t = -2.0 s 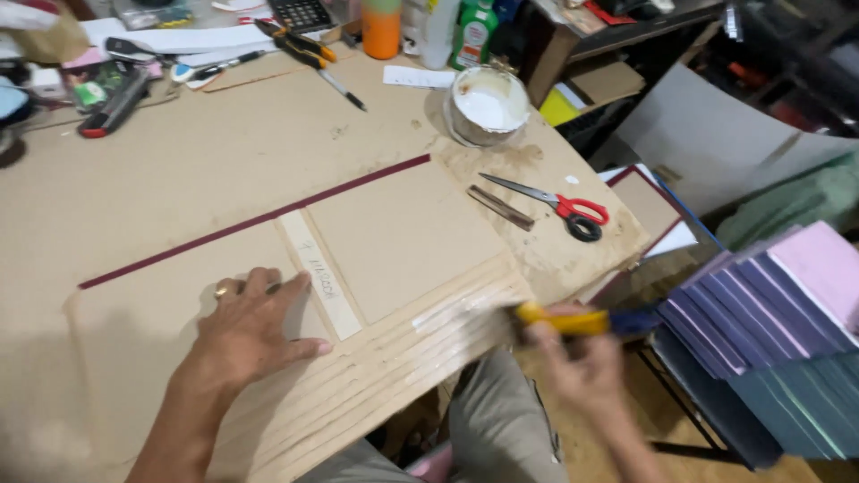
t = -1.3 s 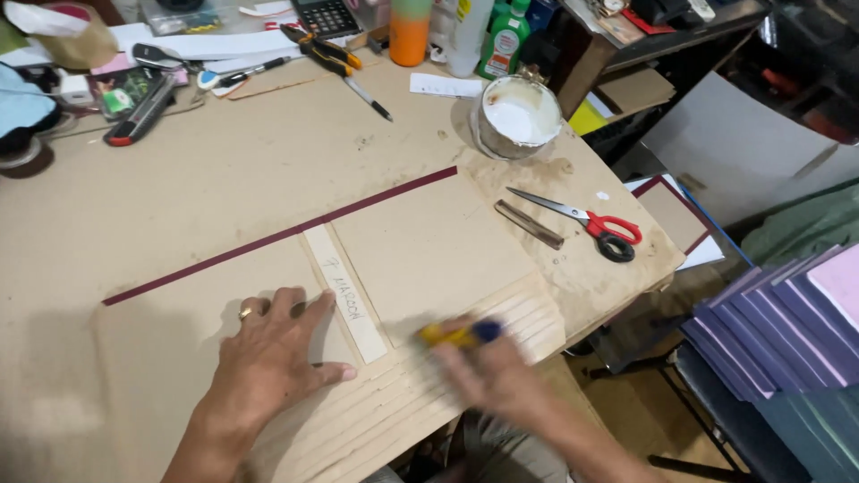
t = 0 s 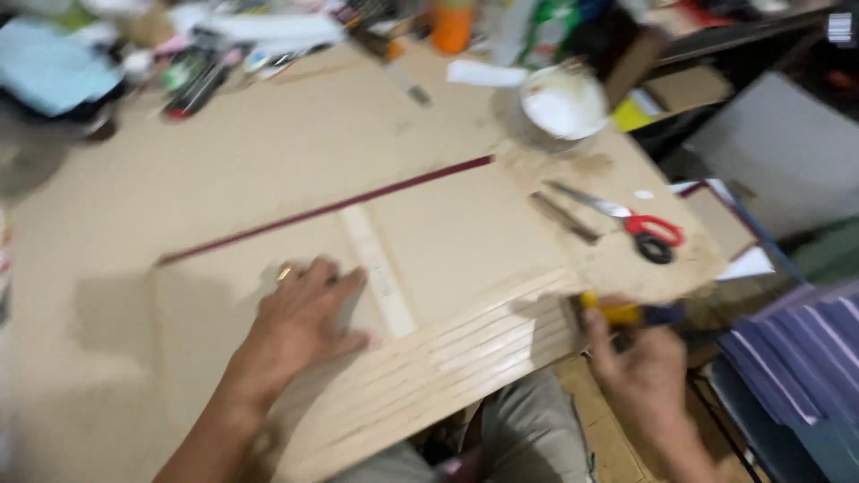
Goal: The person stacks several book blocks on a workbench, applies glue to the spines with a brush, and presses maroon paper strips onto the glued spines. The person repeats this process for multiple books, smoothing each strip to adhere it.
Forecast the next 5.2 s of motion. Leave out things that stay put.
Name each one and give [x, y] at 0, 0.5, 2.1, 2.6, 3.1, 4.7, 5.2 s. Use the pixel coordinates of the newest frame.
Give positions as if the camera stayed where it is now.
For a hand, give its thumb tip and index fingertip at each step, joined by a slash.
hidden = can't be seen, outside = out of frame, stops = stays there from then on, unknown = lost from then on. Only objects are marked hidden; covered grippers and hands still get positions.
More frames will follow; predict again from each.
yellow and blue handled glue brush: [611, 311] [677, 120] [397, 400] [430, 380] [457, 352] [335, 398] [347, 480]
left hand: [375, 344]/[361, 280] [335, 356]/[331, 271] [295, 368]/[278, 290] [289, 366]/[275, 293] [292, 365]/[276, 291] [288, 372]/[272, 289] [283, 370]/[271, 291]
right hand: [587, 324]/[595, 314] [647, 129]/[651, 118] [372, 425]/[375, 393] [400, 397]/[411, 374] [418, 372]/[433, 355] [350, 399]/[347, 380] outside/[353, 472]

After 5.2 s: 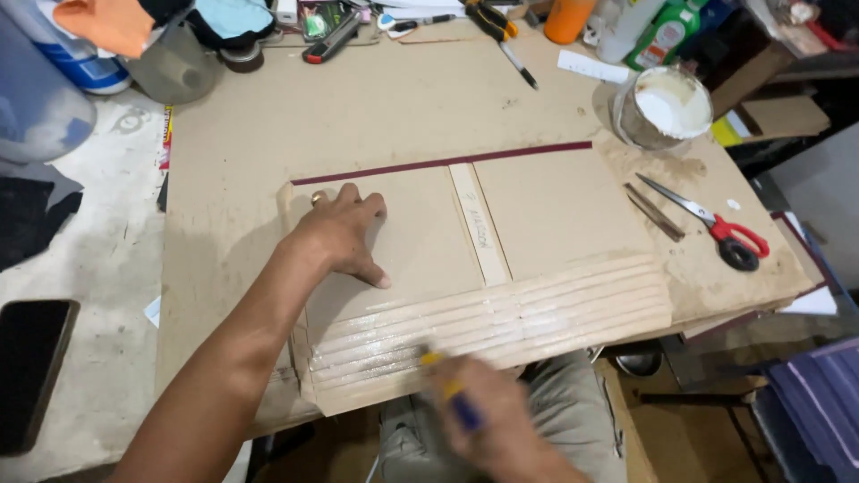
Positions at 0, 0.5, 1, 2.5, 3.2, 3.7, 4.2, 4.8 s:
yellow and blue handled glue brush: [444, 381] [388, 388] [475, 393] [478, 404] [641, 381] [446, 432] [561, 374] [417, 438]
left hand: [386, 287]/[380, 220] [391, 288]/[382, 221] [390, 289]/[385, 213] [401, 281]/[380, 217] [408, 285]/[384, 222] stops
right hand: [455, 387]/[450, 375] [396, 387]/[398, 369] [482, 397]/[471, 381] [443, 409]/[434, 392] [616, 363]/[615, 368] [464, 435]/[434, 416] [554, 388]/[541, 360] [423, 432]/[407, 421]

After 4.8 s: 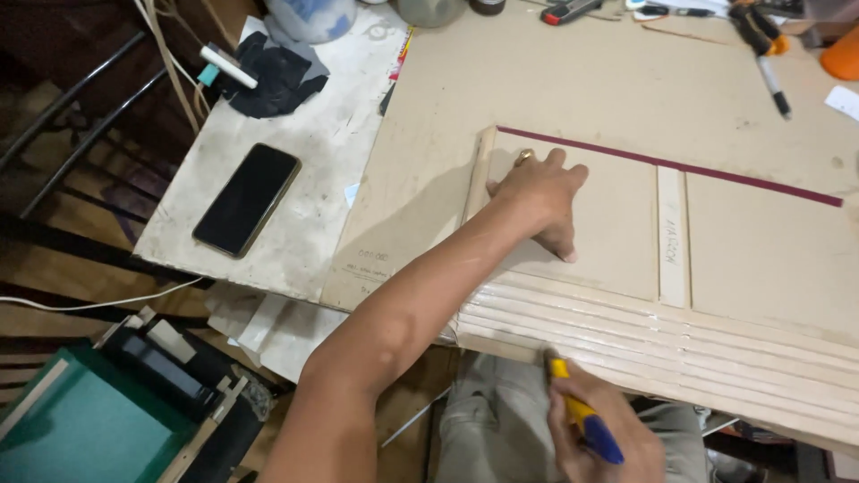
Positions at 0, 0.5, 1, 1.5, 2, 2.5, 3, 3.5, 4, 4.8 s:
yellow and blue handled glue brush: [572, 397] [656, 367] [615, 315] [780, 340] outside outside outside outside stops
maroon-edged cardboard book cover: [672, 235] [672, 235] [672, 235] [672, 235] [672, 235] [672, 235] [672, 235] [685, 227] [696, 322] [628, 177]
left hand: [574, 264]/[575, 187] [562, 259]/[572, 195] [554, 259]/[566, 177] [530, 256]/[546, 196] [540, 254]/[547, 192] [531, 254]/[543, 193] [619, 211]/[621, 140] [641, 172]/[645, 131] [577, 334]/[619, 320] [740, 249]/[730, 203]
right hand: [544, 400]/[535, 383] [629, 356]/[628, 349] [578, 311]/[579, 305] [734, 336]/[726, 325] [853, 418]/[826, 412] outside outside [802, 202]/[800, 152] outside outside

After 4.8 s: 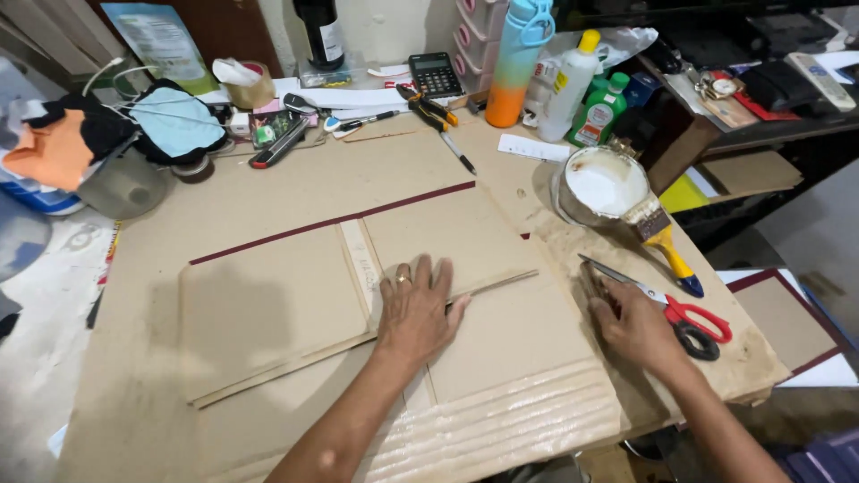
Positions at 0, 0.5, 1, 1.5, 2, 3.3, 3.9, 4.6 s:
flat brown folding stick: [595, 286] [527, 243] [458, 317] [484, 258] [391, 326] [337, 330] [218, 403] [389, 324]
left hand: [464, 300]/[447, 263] [452, 285]/[449, 266] [426, 278]/[435, 261] [387, 304]/[384, 261] [349, 318]/[354, 294] [222, 397]/[227, 346] [200, 405]/[208, 348] [269, 381]/[289, 347]
right hand: [591, 307]/[592, 286] [525, 263]/[520, 250] [480, 321]/[476, 312] [479, 281]/[482, 271] [390, 335]/[389, 316] [332, 352]/[332, 328] [236, 416]/[225, 385] [389, 341]/[396, 319]

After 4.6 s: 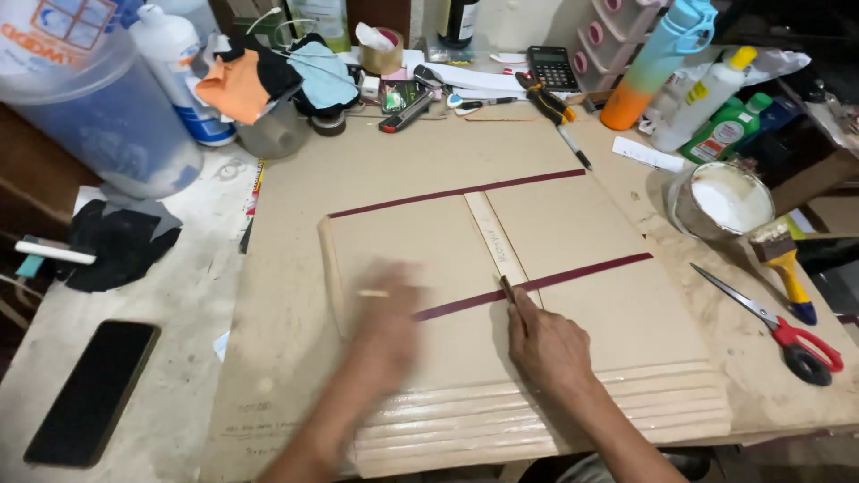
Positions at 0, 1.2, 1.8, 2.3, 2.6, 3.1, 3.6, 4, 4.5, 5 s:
flat brown folding stick: [511, 295] [647, 281] [628, 279] [520, 304] [355, 344] [359, 346] [605, 349] [611, 363] [608, 257] [634, 202]
maroon-edged cardboard book cover: [495, 240] [499, 251] [497, 248] [494, 255] [494, 256] [494, 247] [338, 205] [255, 118] [282, 115] [282, 115]
maroon-edged cardboard book cover: [534, 306] [534, 306] [534, 306] [534, 306] [534, 306] [534, 306] [534, 306] [534, 306] [536, 317] [546, 279]
left hand: [406, 327]/[423, 299] [520, 337]/[520, 298] [513, 339]/[518, 299] [339, 350]/[338, 321] [338, 351]/[338, 322] [346, 272]/[315, 253] [166, 331]/[141, 313] [146, 255]/[132, 250] [372, 258]/[317, 197] [441, 259]/[442, 221]
right hand: [515, 310]/[515, 292] [638, 296]/[629, 281] [632, 307]/[625, 274] [520, 316]/[517, 303] [381, 369]/[363, 326] [395, 374]/[362, 327] [600, 339]/[587, 334] [613, 351]/[603, 346] [594, 314]/[596, 255] [615, 263]/[623, 215]

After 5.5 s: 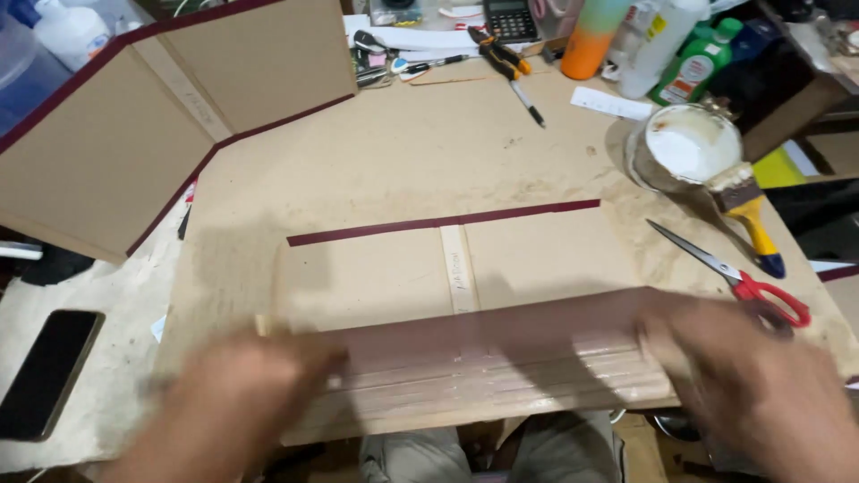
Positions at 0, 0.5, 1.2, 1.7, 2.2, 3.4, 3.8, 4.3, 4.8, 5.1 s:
flat brown folding stick: [611, 227] [664, 299] [635, 259] [590, 288] [598, 258] [461, 304] [461, 286] [346, 351] [337, 331] [359, 332]
maroon-edged cardboard book cover: [470, 333] [453, 249] [455, 246] [449, 242] [452, 249] [453, 249] [451, 252] [437, 259] [431, 262] [431, 263]
left hand: [299, 385]/[333, 371] [537, 317]/[525, 252] [523, 288]/[534, 264] [517, 279]/[526, 260] [481, 287]/[486, 245] [400, 316]/[394, 267] [389, 296]/[385, 271] [306, 352]/[311, 301] [293, 346]/[308, 300] [293, 347]/[310, 299]
right hand: [663, 350]/[660, 328] [654, 311]/[646, 308] [626, 289]/[625, 269] [596, 313]/[585, 289] [588, 275]/[586, 252] [463, 322]/[454, 289] [454, 310]/[451, 292] [365, 367]/[343, 329] [353, 350]/[337, 315] [370, 352]/[362, 311]

